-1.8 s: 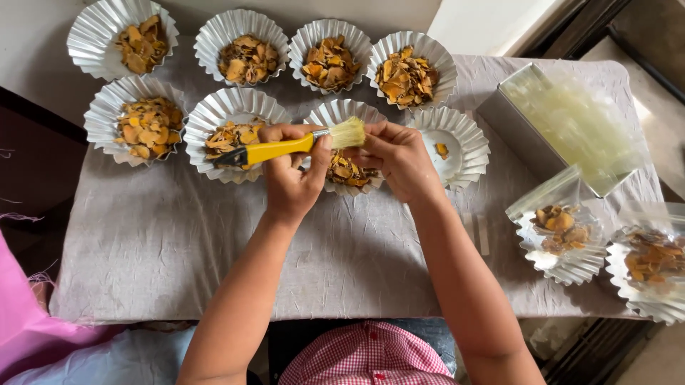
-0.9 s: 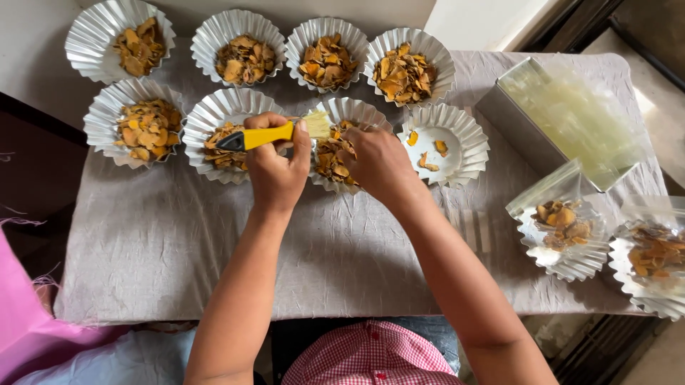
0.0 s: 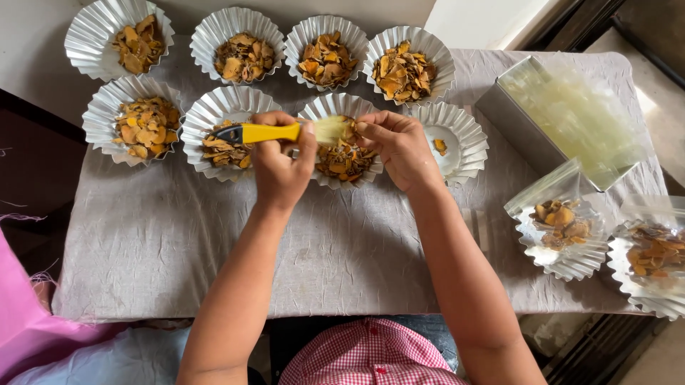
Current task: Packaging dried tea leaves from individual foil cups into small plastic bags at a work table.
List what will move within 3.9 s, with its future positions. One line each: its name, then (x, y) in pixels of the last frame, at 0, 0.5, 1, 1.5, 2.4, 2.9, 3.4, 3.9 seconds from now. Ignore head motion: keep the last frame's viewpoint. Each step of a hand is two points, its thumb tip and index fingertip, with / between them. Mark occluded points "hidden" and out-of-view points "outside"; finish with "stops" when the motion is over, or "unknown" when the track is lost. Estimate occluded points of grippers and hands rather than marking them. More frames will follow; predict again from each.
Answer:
yellow-handled brush: (278, 133) (276, 132) (264, 130) (295, 134) (321, 140) (361, 158) (316, 144) (318, 142)
fluted foil cup: (340, 140) (340, 140) (340, 140) (340, 140) (345, 139) (377, 141) stops
fluted foil cup: (443, 143) (443, 143) (443, 143) (443, 143) (444, 142) (475, 145) stops
left hand: (311, 127)/(294, 125) (306, 124)/(289, 122) (294, 120)/(276, 116) (325, 130)/(310, 124) (342, 139)/(332, 132) (381, 156)/(374, 146) (339, 138)/(328, 124) (344, 140)/(336, 131)
right hand: (357, 125)/(358, 122) (429, 141)/(429, 134) (327, 151)/(331, 145) (360, 135)/(365, 127) (396, 171)/(407, 152) (439, 174)/(444, 160) (371, 170)/(377, 157) (382, 139)/(379, 131)

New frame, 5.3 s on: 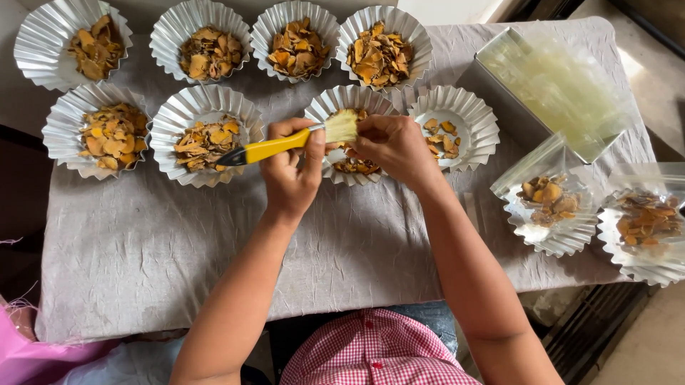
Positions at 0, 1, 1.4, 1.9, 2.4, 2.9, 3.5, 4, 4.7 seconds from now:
yellow-handled brush: (287, 142) (282, 136) (284, 135) (269, 134) (276, 134) (276, 135) (281, 144) (262, 137) (274, 137)
left hand: (321, 135)/(313, 124) (310, 129)/(300, 120) (312, 131)/(302, 120) (301, 126)/(294, 118) (307, 127)/(298, 119) (306, 127)/(296, 117) (313, 137)/(306, 127) (297, 127)/(288, 117) (303, 128)/(294, 119)
right hand: (351, 144)/(349, 135) (396, 141)/(388, 127) (365, 158)/(367, 154) (362, 122)/(362, 117) (441, 128)/(437, 125) (346, 157)/(356, 137) (353, 123)/(348, 112) (417, 119)/(411, 105) (356, 163)/(359, 153)

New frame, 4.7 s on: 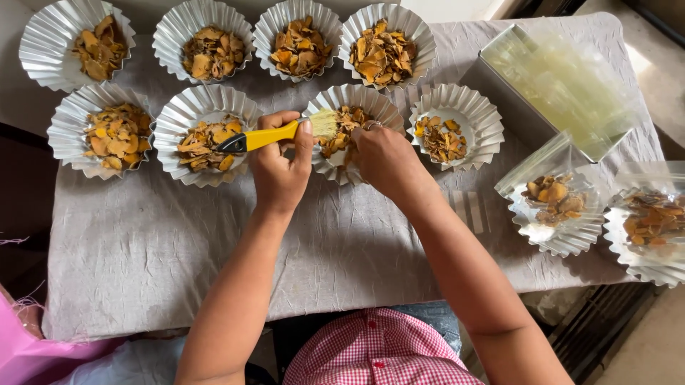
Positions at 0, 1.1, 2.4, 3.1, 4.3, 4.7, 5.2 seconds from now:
right hand: (358, 160)/(362, 151) (358, 112)/(353, 108) (348, 129)/(349, 118) (402, 106)/(403, 99) (355, 128)/(355, 119) (401, 116)/(400, 105) (355, 128)/(349, 128)

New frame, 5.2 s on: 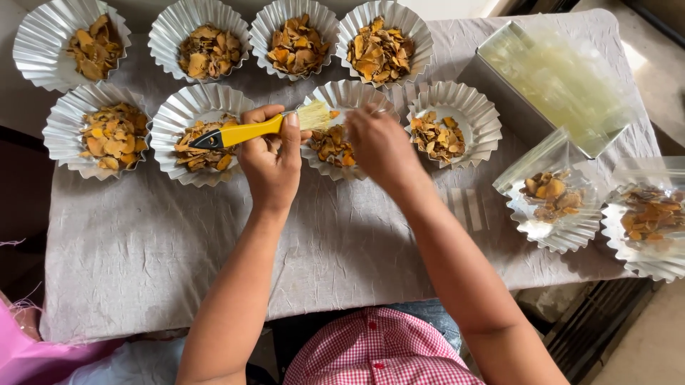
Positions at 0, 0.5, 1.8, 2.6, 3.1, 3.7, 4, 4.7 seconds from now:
yellow-handled brush: (261, 128) (265, 130) (272, 129) (271, 130) (275, 131) (276, 129) (274, 130) (297, 143)
left hand: (292, 118)/(284, 110) (296, 119)/(287, 110) (296, 119)/(286, 108) (303, 124)/(297, 116) (311, 124)/(302, 116) (308, 122)/(299, 112) (304, 121)/(297, 113) (325, 136)/(316, 126)
right hand: (353, 126)/(347, 125) (345, 141)/(345, 131) (322, 153)/(318, 129) (352, 118)/(346, 108) (423, 101)/(417, 92) (348, 148)/(348, 134) (345, 135)/(342, 123) (387, 95)/(388, 81)

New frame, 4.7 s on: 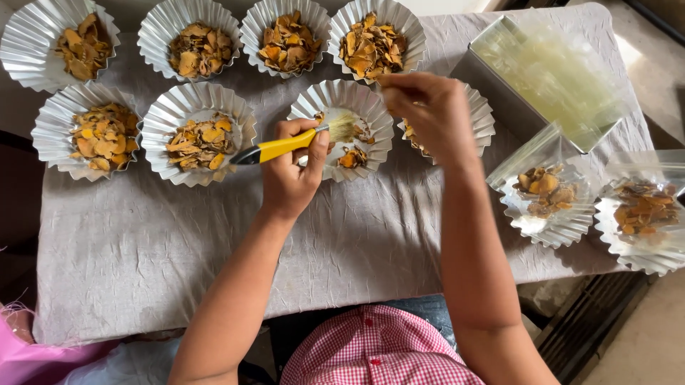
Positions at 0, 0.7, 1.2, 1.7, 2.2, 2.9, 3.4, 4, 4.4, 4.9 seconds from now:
yellow-handled brush: (293, 143) (278, 129) (274, 128) (268, 132) (319, 130) (293, 129) (292, 128) (281, 130) (263, 131) (334, 141)
left hand: (321, 136)/(312, 126) (306, 119)/(299, 111) (302, 120)/(294, 110) (301, 123)/(295, 113) (327, 126)/(320, 125) (312, 121)/(303, 112) (312, 122)/(302, 113) (311, 122)/(305, 114) (293, 118)/(286, 109) (364, 145)/(354, 136)
right hand: (383, 95)/(385, 81) (355, 133)/(352, 118) (346, 149)/(342, 146) (351, 107)/(347, 103) (423, 127)/(420, 129) (348, 147)/(344, 125) (343, 138)/(345, 135) (352, 106)/(351, 105) (393, 98)/(398, 91) (403, 114)/(406, 109)

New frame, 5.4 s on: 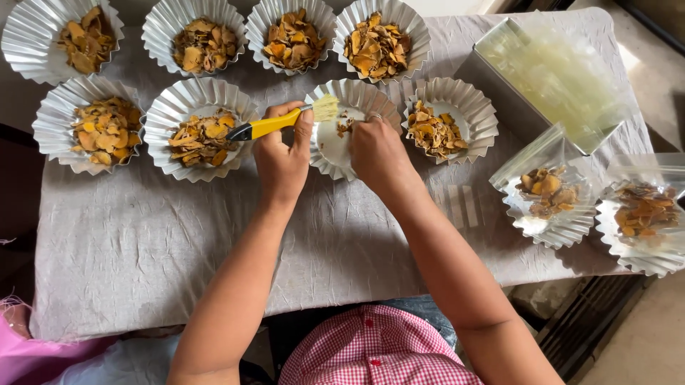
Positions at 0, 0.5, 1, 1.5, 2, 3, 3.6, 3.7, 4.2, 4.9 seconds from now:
yellow-handled brush: (281, 121) (276, 119) (278, 123) (282, 122) (281, 122) (275, 121) (269, 118) (267, 118) (268, 124) (260, 122)
left hand: (307, 110)/(299, 101) (303, 109)/(295, 100) (309, 115)/(302, 104) (311, 115)/(304, 106) (305, 112)/(296, 102) (303, 112)/(296, 105) (299, 111)/(291, 102) (297, 109)/(291, 101) (298, 114)/(294, 103) (289, 109)/(282, 100)
right hand: (356, 145)/(357, 141) (339, 133)/(341, 131) (345, 101)/(343, 92) (432, 109)/(433, 97) (344, 147)/(337, 143) (417, 110)/(414, 101) (347, 143)/(348, 135) (346, 145)/(348, 141) (348, 119)/(351, 116) (365, 185)/(360, 154)

